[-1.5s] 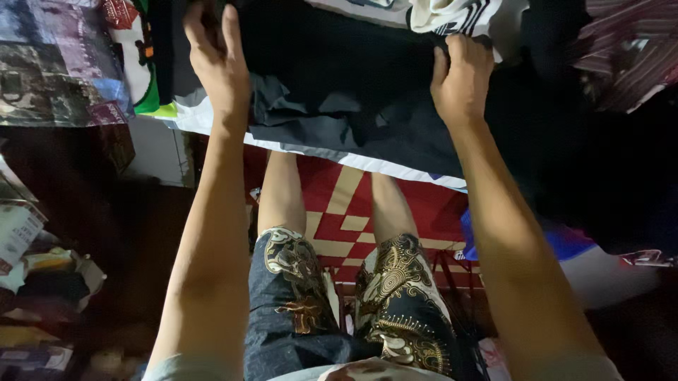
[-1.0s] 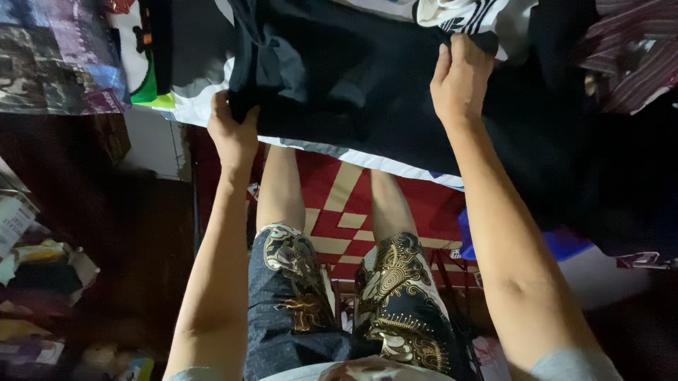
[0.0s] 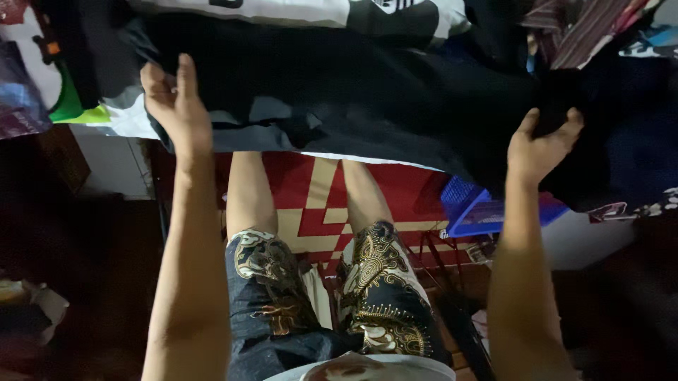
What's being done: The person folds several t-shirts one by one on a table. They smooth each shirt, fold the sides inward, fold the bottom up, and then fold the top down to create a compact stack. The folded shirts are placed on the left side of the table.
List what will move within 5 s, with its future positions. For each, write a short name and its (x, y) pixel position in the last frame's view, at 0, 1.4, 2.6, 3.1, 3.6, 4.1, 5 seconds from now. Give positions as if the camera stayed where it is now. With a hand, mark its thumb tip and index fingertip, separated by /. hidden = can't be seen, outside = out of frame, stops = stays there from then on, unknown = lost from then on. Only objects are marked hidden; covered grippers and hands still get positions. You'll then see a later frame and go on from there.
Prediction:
black t-shirt with gold print: (355, 101) (349, 91) (369, 94) (378, 92) (370, 91) (358, 84) (362, 90)
left hand: (186, 59)/(177, 82) (137, 44)/(117, 51) (117, 2)/outside (225, 8)/outside unknown
right hand: (533, 118)/(561, 116) (568, 109)/(575, 92) (581, 90)/(592, 75) (513, 86)/(534, 64) (541, 72)/(552, 60) (278, 133)/(287, 99) (300, 91)/(306, 78)

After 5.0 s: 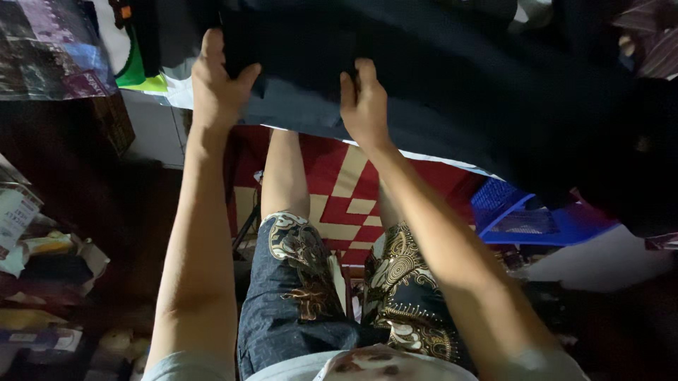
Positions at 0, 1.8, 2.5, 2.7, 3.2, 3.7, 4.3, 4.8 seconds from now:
black t-shirt with gold print: (408, 79) (469, 81) (483, 84) (474, 84) (481, 85) (504, 86) (476, 88) (476, 90)
left hand: (256, 66)/(229, 37) outside (517, 30)/(525, 31) (514, 27)/(524, 25) (522, 29)/(529, 22) (524, 32)/(547, 18) (546, 150)/(568, 142) (548, 154)/(548, 151)
right hand: (343, 76)/(350, 63) (661, 80)/outside (609, 116)/(619, 103) (597, 124)/(618, 105) (622, 97)/(633, 95) (654, 111)/outside (535, 182)/(560, 179) (552, 180)/(565, 190)

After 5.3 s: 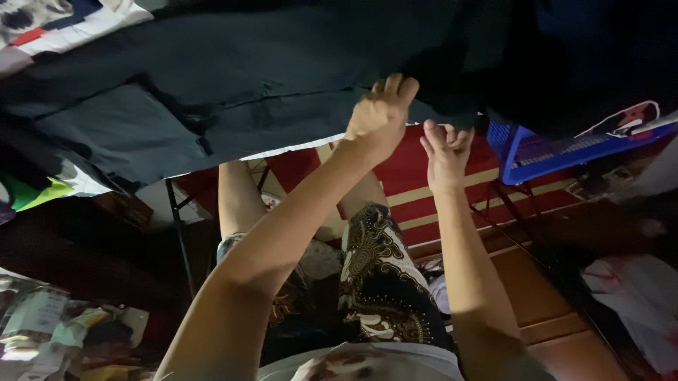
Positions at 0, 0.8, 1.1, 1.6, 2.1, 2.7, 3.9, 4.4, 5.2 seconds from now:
black t-shirt with gold print: (286, 76) (272, 86) (263, 89) (181, 110) (194, 105) (163, 122) (165, 123) (165, 132) (152, 142)
left hand: (402, 99)/(410, 83) (432, 93)/(415, 57) (400, 92)/(400, 79) (220, 129)/(217, 117) (227, 168)/(198, 156) (210, 166)/(169, 140) (203, 171)/(188, 165) (188, 176)/(162, 146) (138, 183)/(128, 185)
right hand: (432, 127)/(457, 115) (370, 151)/(388, 131) (353, 163)/(366, 141) (225, 186)/(229, 167) unknown

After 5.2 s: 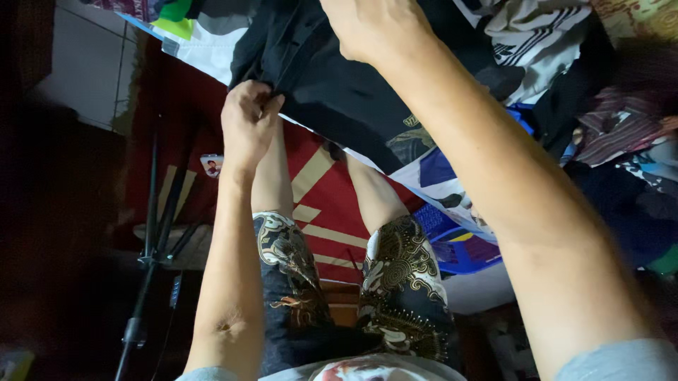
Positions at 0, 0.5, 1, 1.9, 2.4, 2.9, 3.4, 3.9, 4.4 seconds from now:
black t-shirt with gold print: (355, 85) (341, 84) (342, 70) (373, 70) (395, 106) (394, 87) (395, 81) (396, 92) (248, 111)
left hand: (279, 99)/(265, 90) (263, 105)/(251, 98) (258, 103)/(252, 83) (342, 87)/(320, 72) (315, 101)/(332, 92) (354, 116)/(346, 82) (353, 61)/(325, 18) (329, 91)/(321, 86) (85, 241)/outside

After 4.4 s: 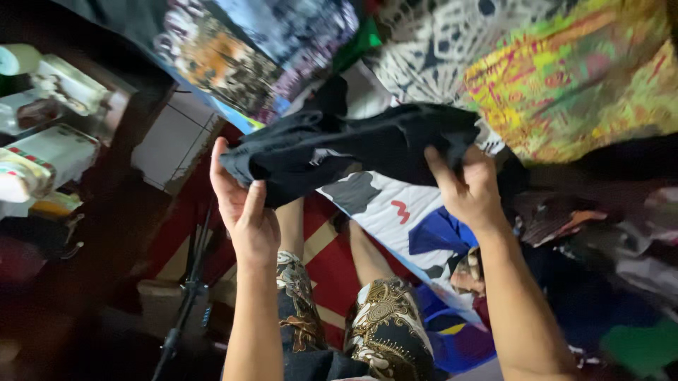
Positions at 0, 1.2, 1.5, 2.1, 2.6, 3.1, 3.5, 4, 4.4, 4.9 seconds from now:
black t-shirt with gold print: (350, 148) (316, 75) (175, 18) stops
blue garment: (440, 233) (440, 233) (440, 233) (440, 233) (440, 233) (440, 233) (440, 233) (440, 233) (433, 266) (449, 284)
left hand: (266, 179)/(225, 143) (214, 62)/(186, 49) (222, 54)/(188, 36) (266, 86)/(226, 22) unknown

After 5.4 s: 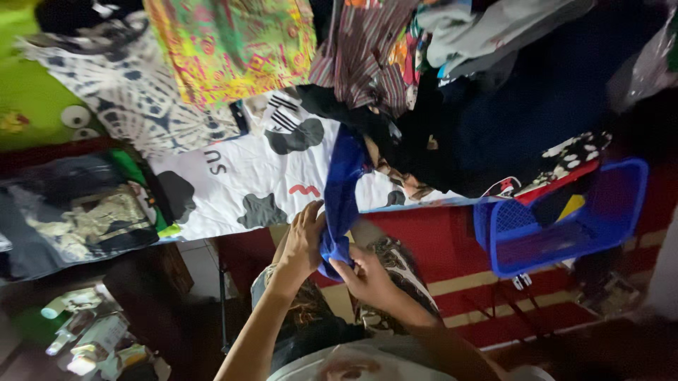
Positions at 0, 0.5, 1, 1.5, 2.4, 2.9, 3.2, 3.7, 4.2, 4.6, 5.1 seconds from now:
blue garment: (341, 196) (369, 231) (415, 252) (347, 227) (311, 243) (386, 162) (362, 177) (317, 171) (267, 242) (325, 224) (364, 247)
left hand: (328, 235)/(329, 205) (333, 310)/(329, 249) (270, 341)/(275, 290) outside/(196, 369) (229, 357)/(205, 307) (3, 306)/(1, 252) outside (70, 373)/(81, 326) (227, 340)/(232, 275) (263, 293)/(265, 277) (317, 275)/(296, 236)
right hand: (334, 261)/(332, 255) (376, 305)/(362, 278) unknown

